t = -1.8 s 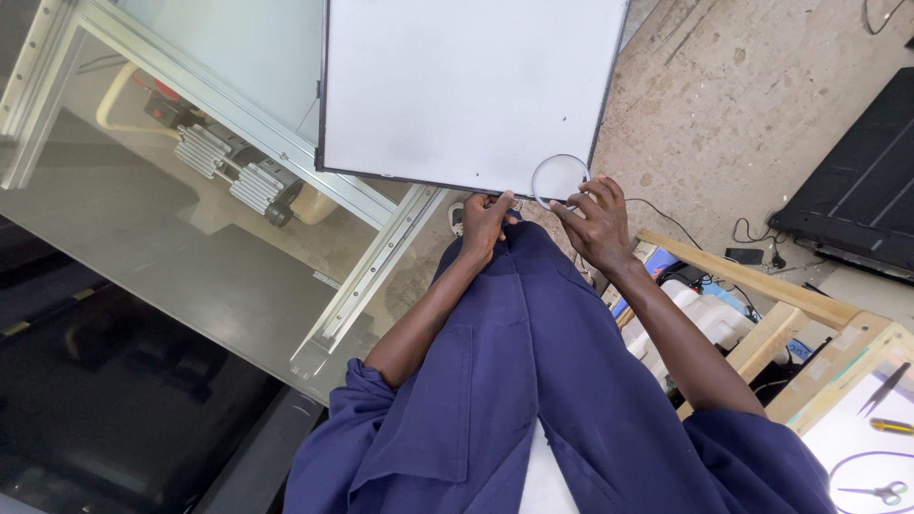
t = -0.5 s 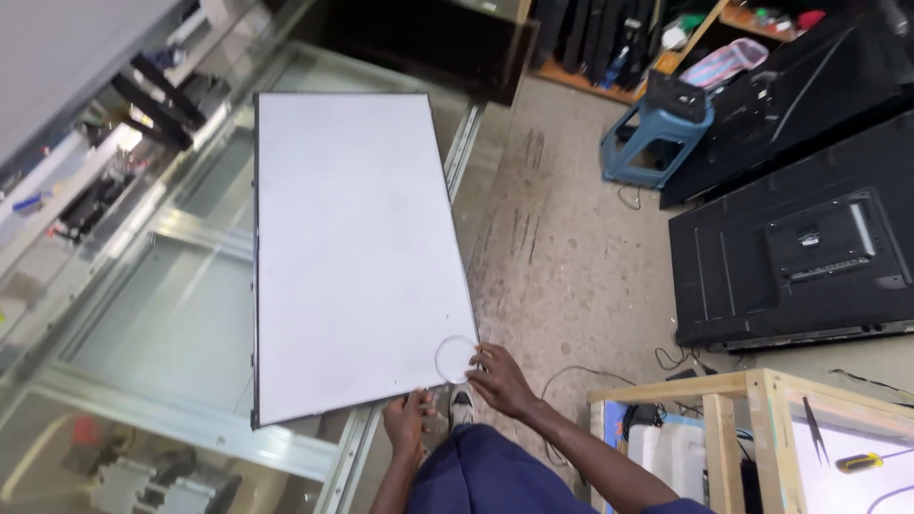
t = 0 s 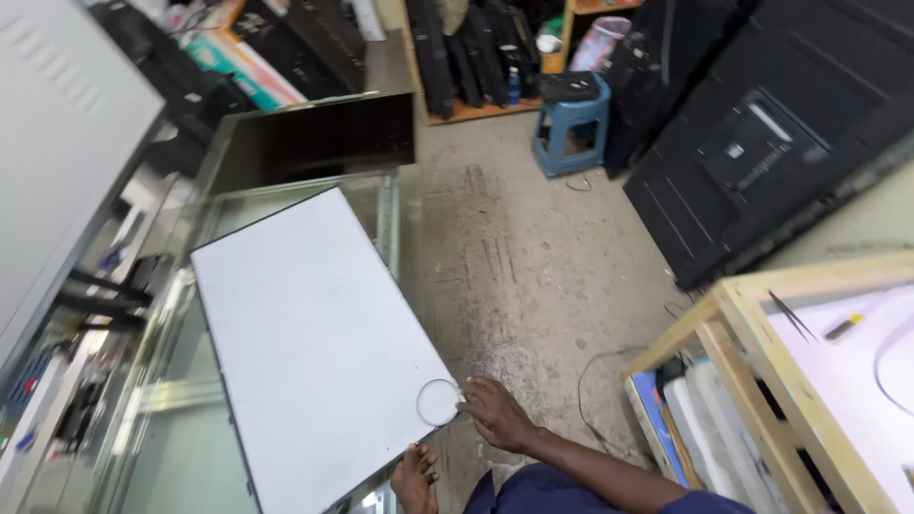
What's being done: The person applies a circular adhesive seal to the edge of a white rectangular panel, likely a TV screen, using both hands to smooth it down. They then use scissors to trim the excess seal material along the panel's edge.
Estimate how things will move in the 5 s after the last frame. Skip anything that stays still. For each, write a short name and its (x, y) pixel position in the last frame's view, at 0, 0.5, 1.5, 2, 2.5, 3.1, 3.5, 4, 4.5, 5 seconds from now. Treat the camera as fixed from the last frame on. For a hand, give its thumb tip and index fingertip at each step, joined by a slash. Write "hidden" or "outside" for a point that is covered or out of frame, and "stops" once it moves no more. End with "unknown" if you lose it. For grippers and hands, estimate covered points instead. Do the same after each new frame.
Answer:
thin roll of adhesive tape: (440, 403) (437, 407) (437, 407) (437, 407) (437, 407) (437, 407) (435, 406) (433, 405) (418, 409) (415, 409)
scissors with black and yellow handles: hidden outside outside hidden hidden (476, 446) (468, 427) (476, 435) (444, 443) (431, 445)
left hand: (411, 440)/(419, 445) (474, 481)/(476, 482) (635, 466)/(634, 468) (549, 438)/(553, 436) (440, 437)/(436, 420) (500, 444)/(508, 450) (461, 429)/(454, 421) (439, 428)/(435, 419) (414, 431)/(414, 424) (417, 429)/(417, 422)
right hand: (474, 412)/(458, 404) (720, 396)/(721, 382) outside unknown

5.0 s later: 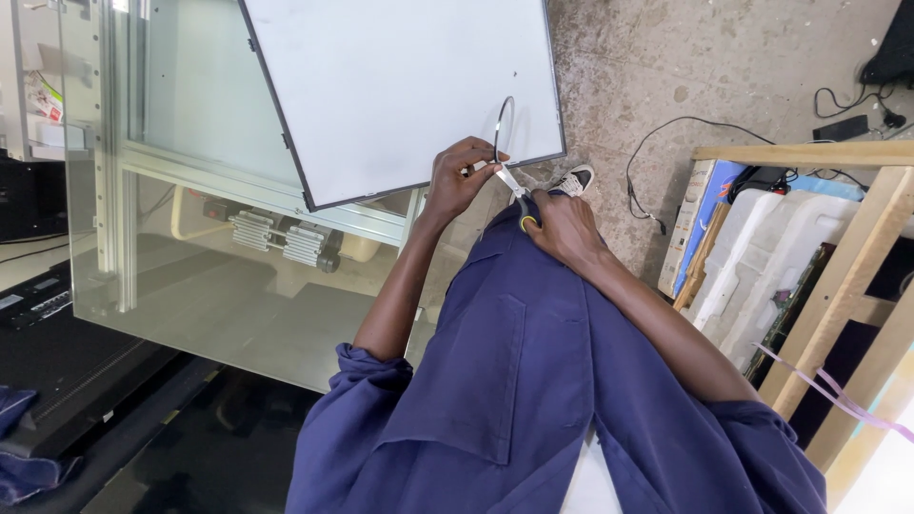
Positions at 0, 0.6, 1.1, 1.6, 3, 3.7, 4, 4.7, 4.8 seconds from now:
white rectangular screen panel with black frame: (406, 74) (406, 74) (406, 74) (406, 74) (417, 78) (374, 103) (367, 78) (395, 29) (395, 29)
thin roll of adhesive tape: (504, 130) (505, 130) (441, 121) (542, 186) (599, 220) (555, 188) (507, 177) (496, 159) (495, 161)
scissors with black and yellow handles: (518, 193) (517, 192) (574, 205) (878, 294) outside outside hidden hidden hidden
left hand: (504, 163)/(507, 154) (504, 162)/(506, 154) (470, 146)/(474, 144) (566, 216)/(576, 218) (498, 169)/(509, 175) (385, 218)/(390, 222) (355, 231)/(341, 229) (446, 188)/(451, 173) (445, 187)/(454, 174)
right hand: (529, 221)/(537, 202) (525, 221)/(537, 208) (585, 230)/(596, 205) (825, 295)/(855, 299) (620, 207)/(613, 193) (565, 169)/(553, 153) (501, 156)/(482, 145) (471, 145)/(462, 156) (467, 148)/(461, 160)

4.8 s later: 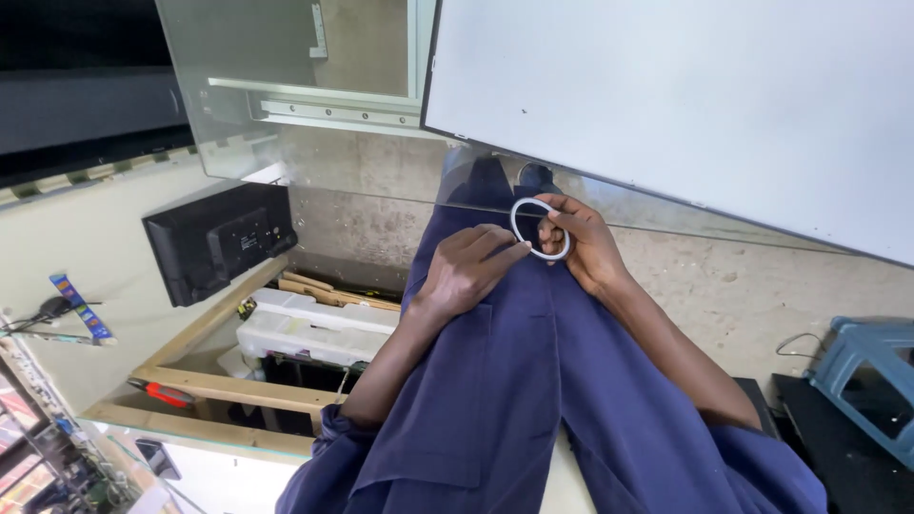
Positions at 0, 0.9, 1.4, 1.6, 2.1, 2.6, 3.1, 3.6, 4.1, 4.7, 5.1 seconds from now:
thin roll of adhesive tape: (540, 228) (532, 222) (519, 173) (514, 167) (525, 171) (528, 171) (529, 170) (523, 169) (611, 196) (671, 199) (671, 196)
left hand: (516, 253)/(530, 248) (488, 206)/(490, 206) (463, 158)/(473, 155) (470, 156)/(482, 154) (479, 147)/(490, 151) stops
right hand: (553, 211)/(538, 198) (519, 221)/(517, 211) (509, 168)/(507, 160) (505, 159)/(504, 151) (513, 160)/(514, 153) (516, 161)/(516, 154) (517, 160)/(516, 154) (513, 159)/(511, 151) (595, 203)/(578, 197) (643, 217)/(610, 183) (642, 209)/(610, 179)

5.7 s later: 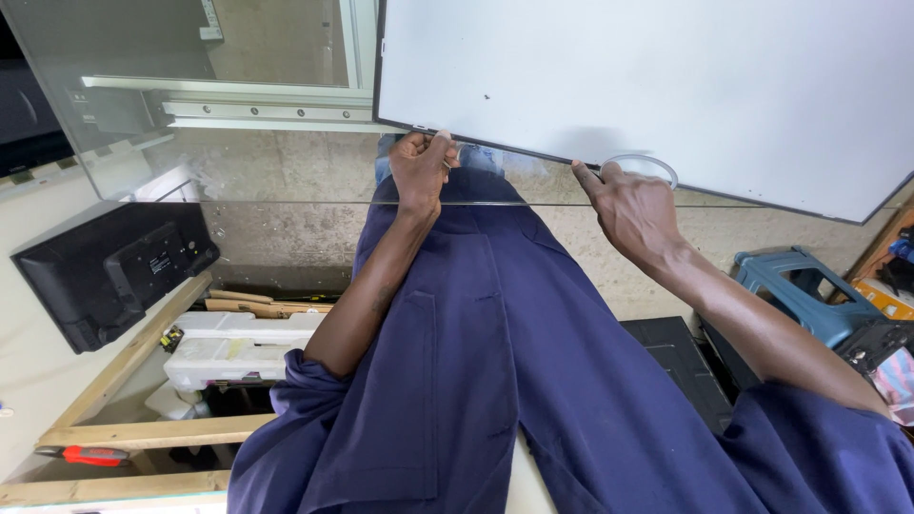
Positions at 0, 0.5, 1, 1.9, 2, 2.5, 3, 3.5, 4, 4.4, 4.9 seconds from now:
thin roll of adhesive tape: (638, 174) (639, 174) (639, 173) (640, 168) (639, 167) (641, 171) (643, 170) (642, 167) (644, 165) (720, 186) (779, 187)
left hand: (446, 136)/(453, 141) (447, 137)/(454, 143) (447, 138)/(454, 144) (571, 155)/(569, 154) (571, 155)/(569, 153) (557, 150)/(554, 154) (476, 137)/(473, 138) (474, 145)/(469, 138) (563, 146)/(566, 167) stops
right hand: (610, 196)/(579, 167) (613, 190)/(579, 163) (607, 190)/(579, 163) (605, 188)/(582, 160) (604, 188)/(582, 158) (606, 189)/(584, 164) (609, 189)/(584, 168) (610, 190)/(582, 166) (612, 184)/(588, 157) (691, 216)/(664, 193) (753, 215)/(720, 190)

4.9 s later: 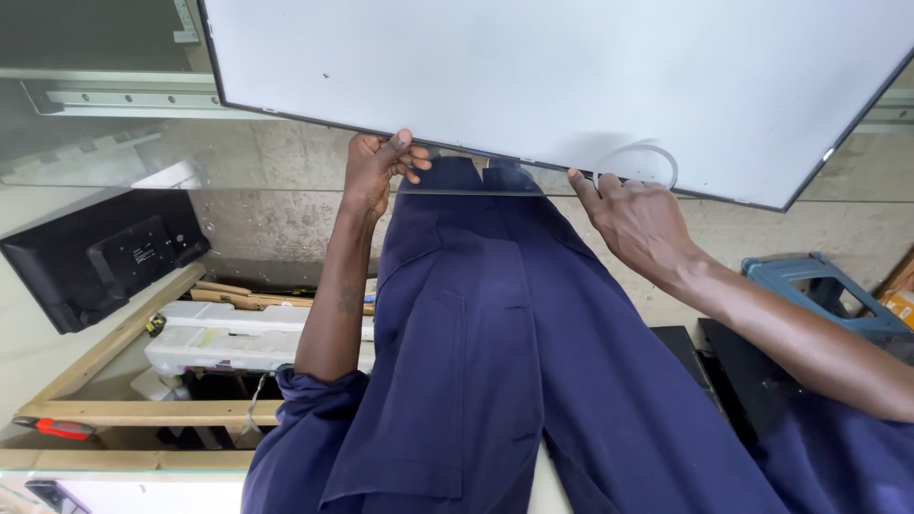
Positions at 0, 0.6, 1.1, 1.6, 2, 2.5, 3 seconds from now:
left hand: (410, 134)/(418, 146) (408, 135)/(417, 141) (408, 135)/(417, 144) (407, 135)/(418, 142) (416, 138)/(428, 161) (561, 163)/(551, 160) (544, 156)/(533, 155)

